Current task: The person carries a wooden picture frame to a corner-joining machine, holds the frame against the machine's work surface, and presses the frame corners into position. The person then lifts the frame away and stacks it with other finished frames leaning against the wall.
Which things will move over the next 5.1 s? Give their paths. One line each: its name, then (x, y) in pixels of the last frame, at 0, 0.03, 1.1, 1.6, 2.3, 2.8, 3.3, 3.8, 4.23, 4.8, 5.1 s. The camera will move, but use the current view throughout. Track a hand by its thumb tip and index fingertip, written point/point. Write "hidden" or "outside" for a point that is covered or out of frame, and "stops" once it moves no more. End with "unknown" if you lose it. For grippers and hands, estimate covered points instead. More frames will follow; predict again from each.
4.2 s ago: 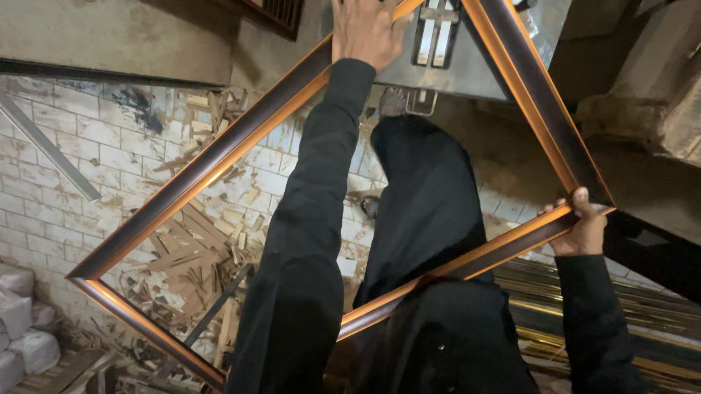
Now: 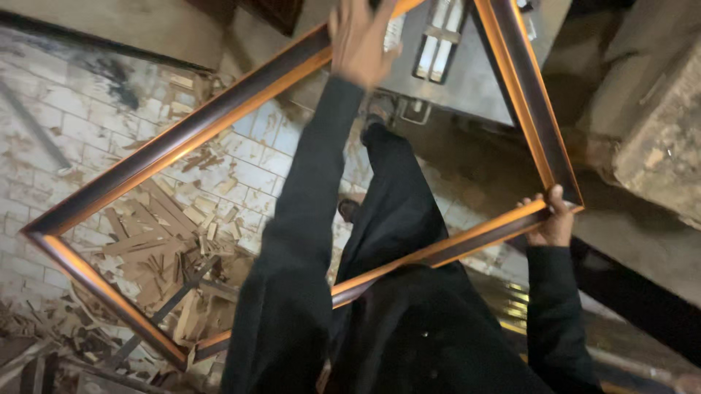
dark brown and copper picture frame: (312, 186) (309, 179) (337, 158) (339, 153) (158, 266) (254, 199) (293, 189) (307, 176) (308, 177) (313, 176) (314, 175)
left hand: (381, 66)/(373, 10) (381, 66)/(373, 10) (335, 255)/(332, 252) (330, 252)/(330, 251) (19, 361)/outside (153, 121)/(127, 42) (258, 99)/(275, 44) (272, 70)/(292, 5) (272, 79)/(294, 11) (321, 48)/outside (323, 51)/outside
right hand: (561, 183)/(548, 189) (562, 181)/(548, 188) (297, 89)/(274, 26) (235, 97)/(218, 59) (114, 135)/(101, 38) (529, 172)/(580, 164) (519, 189)/(541, 192) (539, 159)/(562, 164) (540, 167)/(563, 171) (541, 167)/(566, 172) (539, 167)/(575, 168)

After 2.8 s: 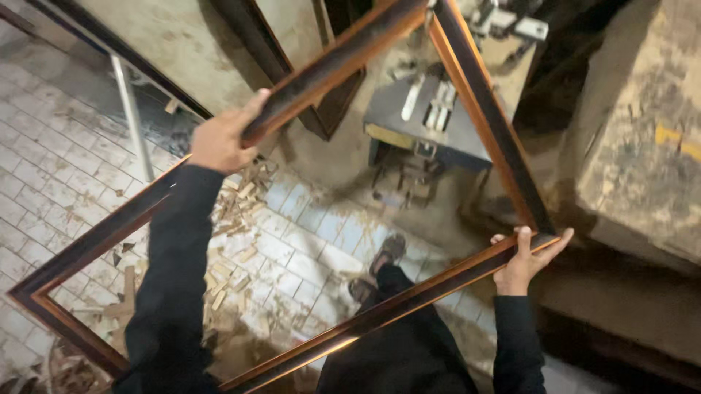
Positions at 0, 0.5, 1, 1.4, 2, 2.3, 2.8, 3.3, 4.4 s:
dark brown and copper picture frame: (301, 219) (324, 237) (338, 227) (338, 228) (343, 227) (344, 226) (344, 227) (346, 221) (353, 224)
left hand: (251, 148)/(264, 93) (310, 166)/(331, 130) (325, 148)/(347, 109) (324, 152)/(348, 112) (362, 136)/(364, 104) stops
right hand: (526, 228)/(568, 226) (524, 259)/(544, 264) (537, 233)/(558, 240) (539, 242)/(561, 247) (539, 240)/(563, 247) (537, 238)/(569, 242) (523, 233)/(559, 230) (498, 187)/(519, 170) (470, 126)/(483, 105)

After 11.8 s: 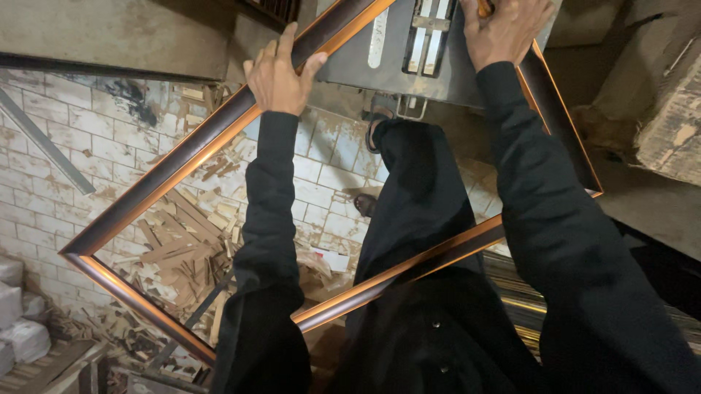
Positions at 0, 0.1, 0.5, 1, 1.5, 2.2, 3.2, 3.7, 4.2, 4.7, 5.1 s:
dark brown and copper picture frame: (329, 192) (328, 193) (327, 192) (328, 195) (328, 195) (324, 164) (336, 243) (268, 291) (270, 279) (259, 134) outside
left hand: (328, 55)/(292, 24) (327, 57)/(291, 26) (328, 65)/(292, 36) (332, 59)/(295, 29) (334, 68)/(298, 35) (203, 134)/(200, 96) (215, 294)/(169, 297) outside (259, 374)/(237, 380) (218, 239)/(202, 235) (158, 52)/(132, 46)

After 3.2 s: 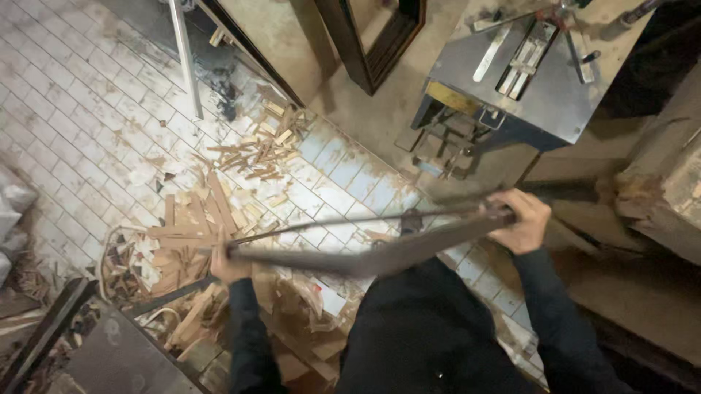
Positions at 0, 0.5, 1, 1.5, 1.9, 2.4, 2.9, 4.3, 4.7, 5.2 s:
dark brown and copper picture frame: (367, 250) (266, 303) (263, 295) (338, 93) outside outside outside outside stops
left hand: (252, 245)/(221, 223) (225, 335)/(165, 354) (261, 334)/(238, 331) (296, 182)/(283, 175) (322, 42)/(306, 35) outside outside (396, 211)/(402, 197) (432, 210)/(436, 198) (467, 236)/(472, 219)
right hand: (480, 205)/(493, 199) (323, 233)/(322, 230) (268, 239)/(264, 240) (425, 100)/(432, 81) (574, 163)/(591, 153) (591, 216)/(611, 209) (586, 215)/(608, 208) outside outside outside

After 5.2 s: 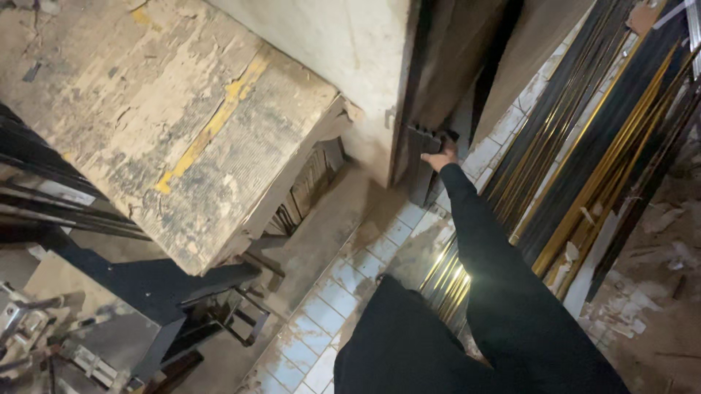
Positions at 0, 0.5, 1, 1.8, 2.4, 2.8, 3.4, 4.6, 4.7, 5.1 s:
L-shaped wooden frame half: (436, 159) (447, 180) (389, 275) (344, 393) outside outside outside outside outside outside
L-shaped wooden frame half: (441, 159) (452, 178) (389, 267) (340, 380) (328, 392) outside (164, 309) (315, 387) (325, 392) (315, 372)
left hand: (281, 355)/(268, 346) (304, 348)/(288, 336) (359, 321)/(332, 296) outside outside outside outside outside outside outside
right hand: (413, 150)/(431, 126) (426, 178)/(437, 166) (393, 260)/(391, 271) (436, 298)/(455, 239) outside outside (286, 365)/(291, 344) (292, 279)/(286, 288) (293, 282)/(288, 298) (281, 273)/(279, 291)

